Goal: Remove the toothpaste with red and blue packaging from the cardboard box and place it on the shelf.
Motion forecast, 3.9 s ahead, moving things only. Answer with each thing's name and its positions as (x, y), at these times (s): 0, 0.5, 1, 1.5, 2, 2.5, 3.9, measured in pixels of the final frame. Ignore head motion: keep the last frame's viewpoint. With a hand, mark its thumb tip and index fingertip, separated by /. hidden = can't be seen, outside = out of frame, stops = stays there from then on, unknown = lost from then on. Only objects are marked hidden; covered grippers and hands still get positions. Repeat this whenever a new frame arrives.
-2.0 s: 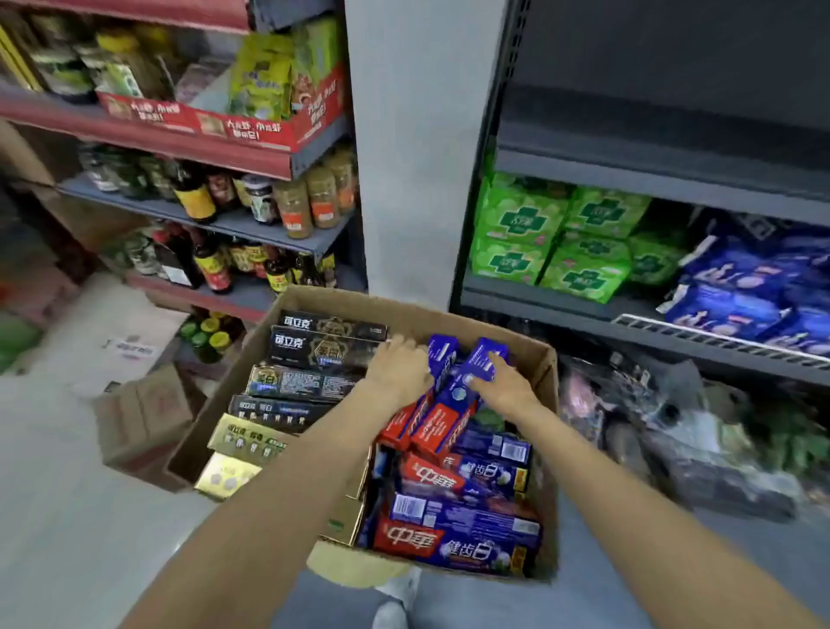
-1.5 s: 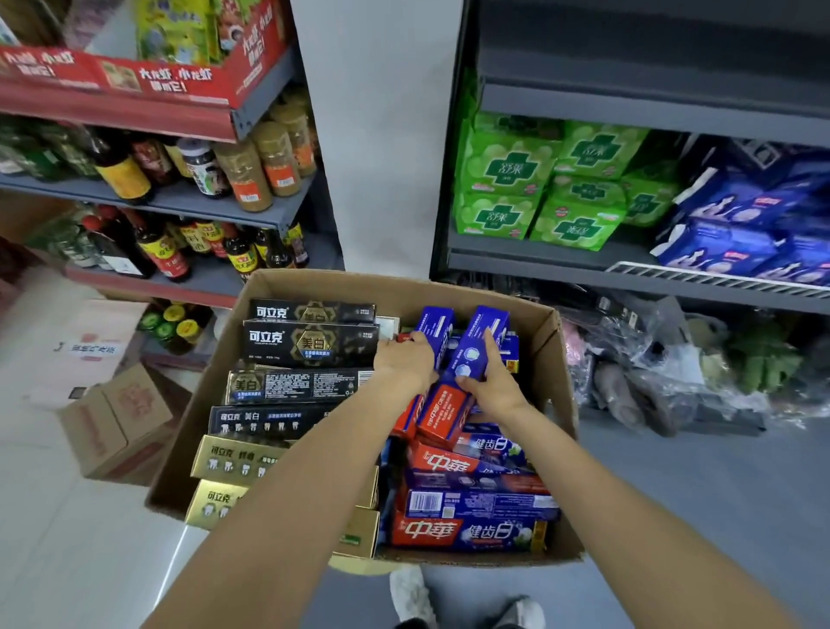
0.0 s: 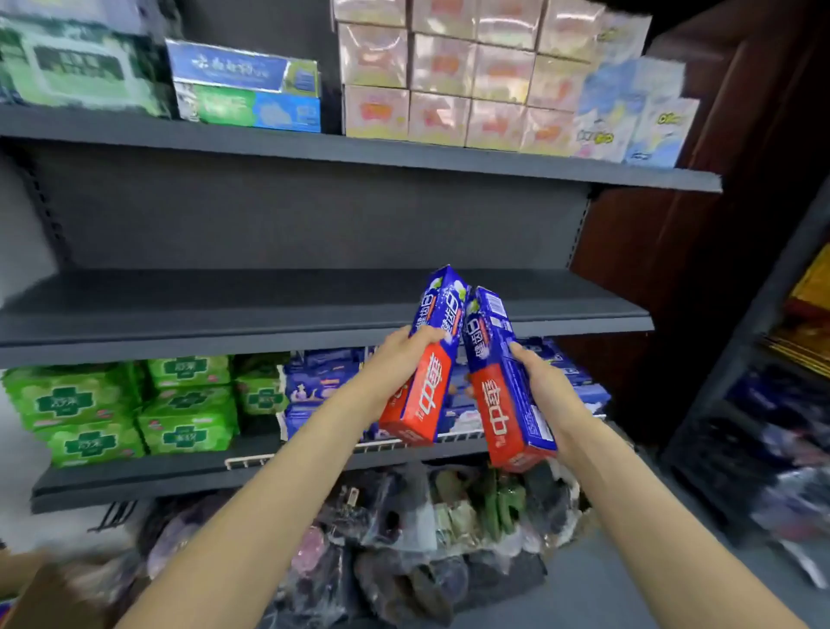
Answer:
red and blue toothpaste box: (428, 354) (508, 279) (520, 265) (529, 250) (522, 244) (538, 247) (547, 257)
red and blue toothpaste box: (506, 379) (574, 283) (580, 236) (590, 232) (563, 237) (551, 251) (564, 241)
left hand: (448, 331)/(442, 344) (523, 259)/(513, 269) (532, 242)/(524, 258) (535, 229)/(527, 243) (530, 226)/(516, 241) (551, 234)/(534, 232) (552, 252)/(539, 244)
right hand: (502, 342)/(477, 374) (566, 262)/(557, 282) (567, 239)/(573, 234) (594, 228)/(589, 226) (567, 247)/(573, 237) (558, 254)/(565, 241) (572, 246)/(573, 240)

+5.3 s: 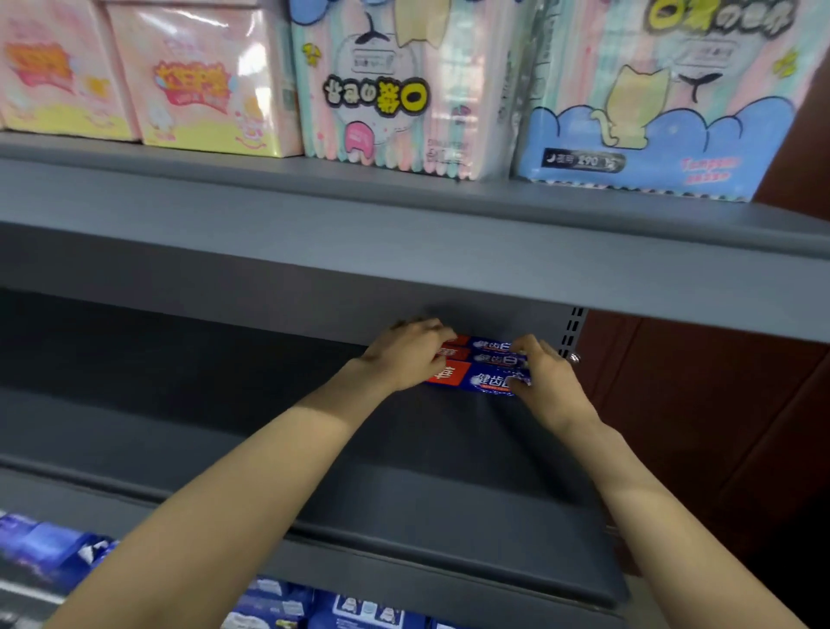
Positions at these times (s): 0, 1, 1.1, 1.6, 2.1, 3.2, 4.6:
red and blue toothpaste box with yellow end: hidden outside outside outside outside outside (75, 523)
left hand: (448, 354)/(455, 326) outside outside outside outside outside outside
right hand: (509, 379)/(512, 350) outside outside outside outside outside (91, 488)/(112, 476)

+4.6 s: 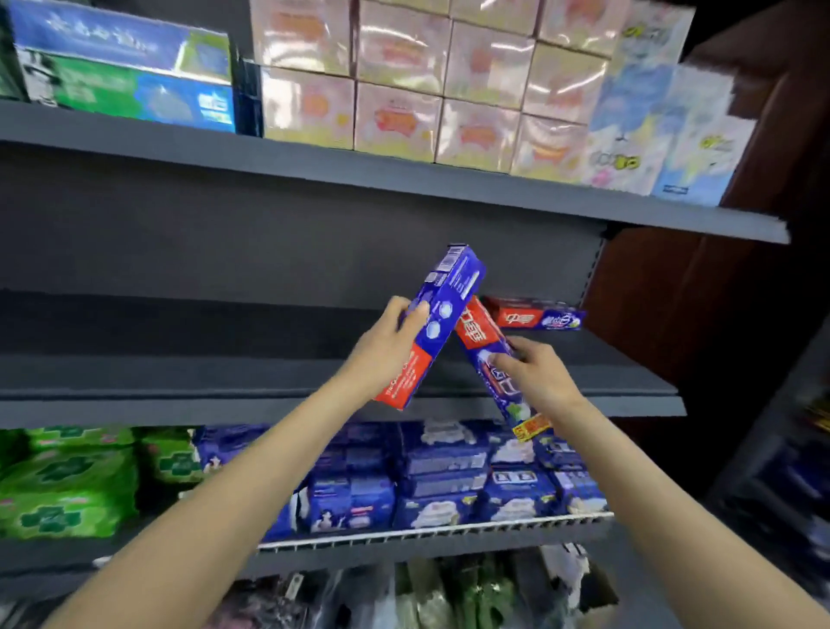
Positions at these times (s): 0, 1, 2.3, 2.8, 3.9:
red and blue toothpaste box with yellow end: (432, 327) (528, 280) (544, 290) (579, 319) (585, 318)
red and blue toothpaste box with yellow end: (499, 367) (554, 325) (535, 325) (537, 316) (537, 316)
left hand: (425, 301)/(421, 323) (522, 299)/(508, 264) (524, 305)/(520, 273) (552, 333)/(552, 309) (548, 328)/(541, 306)
right hand: (486, 357)/(482, 354) (561, 323)/(551, 301) (552, 322)/(542, 305) (573, 286)/(558, 303) (563, 334)/(550, 311)

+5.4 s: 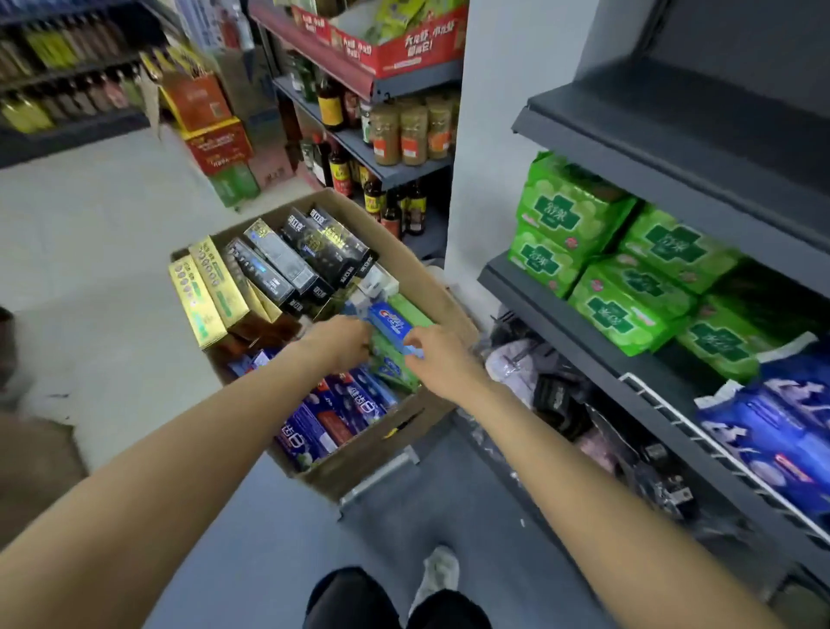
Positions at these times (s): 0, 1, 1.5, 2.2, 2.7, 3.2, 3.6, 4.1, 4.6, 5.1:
red and blue toothpaste box with yellow end: hidden (323, 322) (383, 254) outside hidden hidden hidden hidden hidden hidden
red and blue toothpaste box with yellow end: hidden (376, 340) (446, 286) outside hidden hidden hidden hidden hidden hidden
left hand: (368, 346)/(365, 337) (335, 306)/(339, 287) (433, 201)/(423, 192) outside unknown
right hand: (410, 352)/(404, 340) (366, 350)/(385, 339) (411, 290)/(435, 272) outside unknown

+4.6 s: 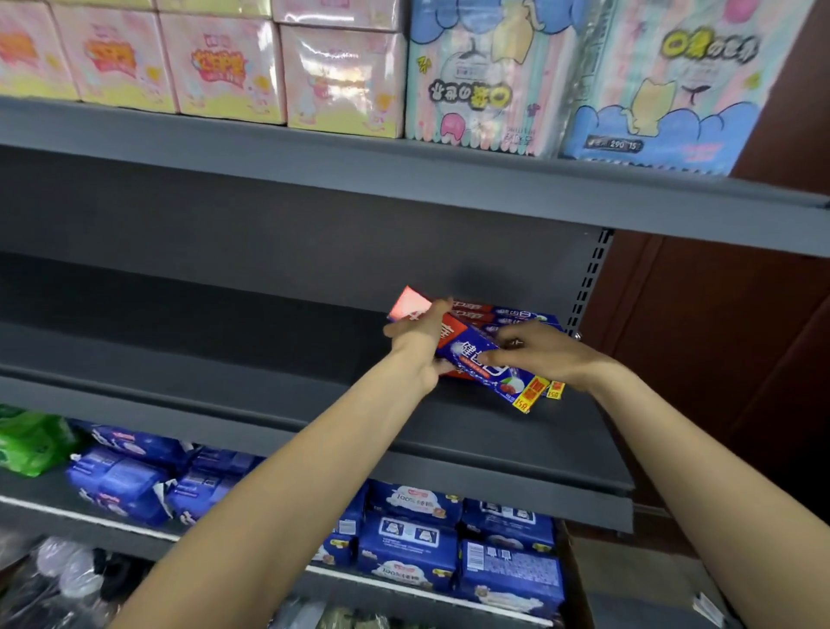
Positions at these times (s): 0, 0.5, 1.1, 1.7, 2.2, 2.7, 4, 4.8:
red and blue toothpaste box with yellow end: (467, 350) (492, 373) (487, 385) (488, 375) stops
left hand: (456, 297)/(428, 316) (457, 325)/(448, 334) (453, 347)/(436, 345) (331, 354)/(340, 339) outside outside outside outside
right hand: (475, 357)/(491, 369) (507, 376)/(519, 349) (505, 385)/(507, 356) (374, 371)/(362, 357) outside outside outside outside

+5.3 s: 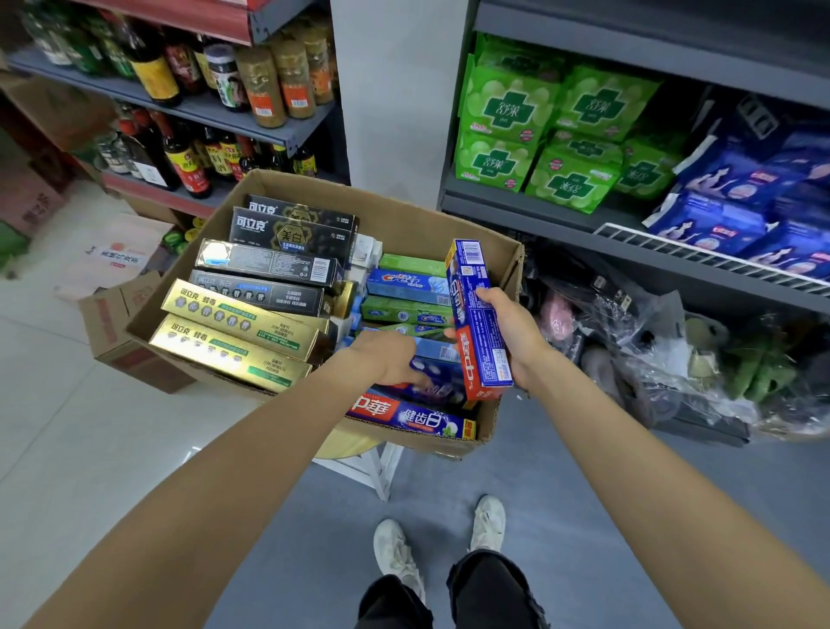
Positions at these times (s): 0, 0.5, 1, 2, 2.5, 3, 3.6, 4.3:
red and blue toothpaste box with yellow end: (425, 379) (469, 270) outside outside outside outside outside outside
red and blue toothpaste box with yellow end: (479, 319) (537, 283) outside outside outside outside stops
left hand: (433, 376)/(400, 363) (482, 250)/(481, 279) outside outside outside outside outside outside
right hand: (473, 292)/(459, 305) (558, 254)/(522, 265) outside outside outside outside outside outside

